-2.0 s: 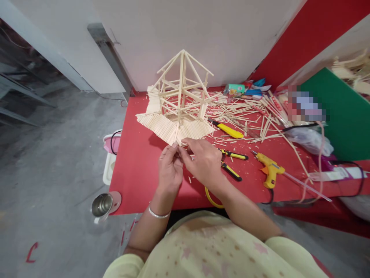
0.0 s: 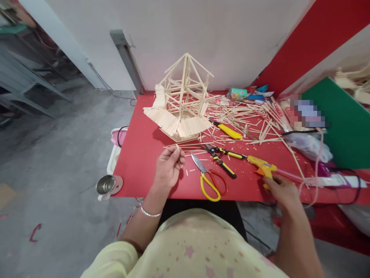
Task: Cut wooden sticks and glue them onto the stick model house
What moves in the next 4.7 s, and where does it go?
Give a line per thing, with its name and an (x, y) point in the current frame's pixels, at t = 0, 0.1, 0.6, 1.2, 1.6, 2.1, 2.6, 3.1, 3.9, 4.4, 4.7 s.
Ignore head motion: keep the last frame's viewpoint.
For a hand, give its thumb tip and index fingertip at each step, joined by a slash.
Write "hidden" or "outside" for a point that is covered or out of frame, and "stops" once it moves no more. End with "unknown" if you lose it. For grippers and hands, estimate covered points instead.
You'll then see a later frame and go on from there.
yellow hot glue gun: (264, 168) (267, 167) (239, 140) (209, 136) (215, 138) (218, 141) (221, 141) (218, 143) (217, 144) (218, 144) (215, 143)
short wooden stick piece: (177, 147) (177, 147) (176, 145) (177, 141) (183, 143) (189, 142) (193, 143) (191, 144) (191, 144) (189, 144) (186, 144)
left hand: (181, 150)/(178, 149) (180, 150)/(178, 150) (178, 148)/(177, 150) (178, 144)/(178, 147) (185, 146)/(184, 148) (190, 146)/(189, 148) (195, 147)/(194, 150) (195, 150)/(192, 152) (195, 150)/(192, 153) (193, 148)/(191, 151) (191, 148)/(188, 150)
right hand: (262, 177)/(265, 177) (265, 177)/(268, 176) (236, 152)/(239, 155) (208, 146)/(214, 150) (214, 148)/(219, 153) (219, 150)/(224, 156) (222, 151)/(227, 158) (219, 153)/(223, 159) (218, 153)/(221, 159) (219, 154)/(224, 160) (215, 153)/(220, 158)

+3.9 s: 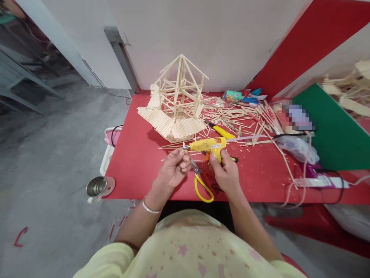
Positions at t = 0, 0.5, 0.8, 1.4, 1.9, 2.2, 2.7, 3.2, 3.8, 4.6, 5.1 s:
yellow hot glue gun: (210, 146) (211, 146) (208, 145) (204, 144) (199, 126) (197, 125) (197, 125) (197, 125) (199, 128) (202, 133) (200, 131)
short wooden stick piece: (184, 145) (182, 145) (179, 145) (173, 145) (171, 138) stops
left hand: (188, 151)/(185, 155) (187, 149)/(185, 152) (184, 150)/(182, 151) (179, 148)/(177, 150) (174, 140)/(173, 143) stops
right hand: (211, 155)/(214, 161) (212, 156)/(217, 161) (209, 155)/(213, 160) (205, 154)/(209, 157) (197, 135)/(209, 131) (198, 135)/(208, 129) (198, 136)/(206, 129) (199, 136)/(207, 129) (200, 138)/(207, 131) (203, 143)/(209, 138) (202, 141)/(208, 135)

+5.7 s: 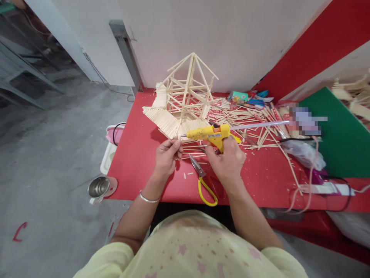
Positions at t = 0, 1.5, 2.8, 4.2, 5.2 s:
yellow hot glue gun: (212, 134) (241, 167) (238, 171) stops
right hand: (211, 145)/(217, 141) (244, 177)/(243, 173) (183, 146)/(179, 140) (184, 144)/(183, 137) (193, 147)/(186, 136)

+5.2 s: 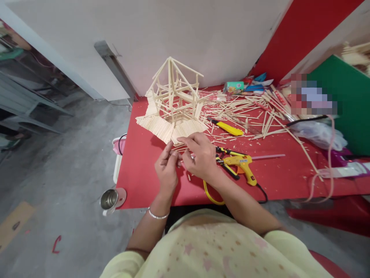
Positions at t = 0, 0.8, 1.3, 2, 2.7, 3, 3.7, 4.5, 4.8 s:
right hand: (187, 149)/(178, 139) (184, 148)/(176, 139) (183, 148)/(175, 139) (180, 149)/(175, 141) (181, 147)/(173, 140) (181, 147)/(172, 140) (182, 146)/(172, 139) (182, 146)/(172, 139) (180, 141)/(173, 140)

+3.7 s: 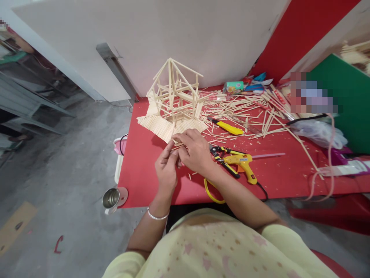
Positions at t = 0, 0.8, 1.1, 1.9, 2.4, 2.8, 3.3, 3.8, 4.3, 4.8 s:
left hand: (178, 151)/(174, 140) (178, 151)/(174, 141) (176, 149)/(174, 142) (176, 149)/(174, 142) (175, 149)/(174, 141) (175, 149)/(175, 141) (175, 149)/(174, 141) (175, 149)/(174, 141) (175, 149)/(174, 142) (179, 156)/(179, 150)
right hand: (182, 145)/(173, 139) (182, 145)/(173, 139) (180, 140)/(174, 139) (177, 138)/(172, 134) (175, 138)/(176, 138) (175, 138)/(176, 138) (175, 138)/(176, 138) (175, 138)/(176, 138) (176, 138)/(178, 138) (182, 141)/(189, 154)

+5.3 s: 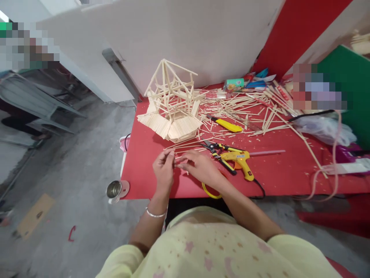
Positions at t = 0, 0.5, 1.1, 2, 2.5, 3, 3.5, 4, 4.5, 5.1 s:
short wooden stick piece: (187, 172) (187, 172) (184, 168) (178, 159) (169, 150) (170, 140) (170, 139) (175, 152) (179, 156) (171, 144)
left hand: (175, 152)/(175, 152) (185, 159)/(182, 158) (192, 172)/(190, 169) (176, 156)/(175, 154) (166, 149)/(168, 152) (165, 142)/(167, 145) (166, 140)/(168, 144) (175, 151)/(174, 153) (176, 151)/(174, 155) (165, 145)/(169, 148)
right hand: (180, 162)/(182, 165) (197, 179)/(200, 182) (202, 181)/(206, 185) (185, 164)/(182, 163) (172, 157)/(169, 153) (171, 146)/(169, 144) (172, 144)/(171, 142) (181, 158)/(178, 157) (183, 160)/(179, 156) (173, 151)/(170, 147)

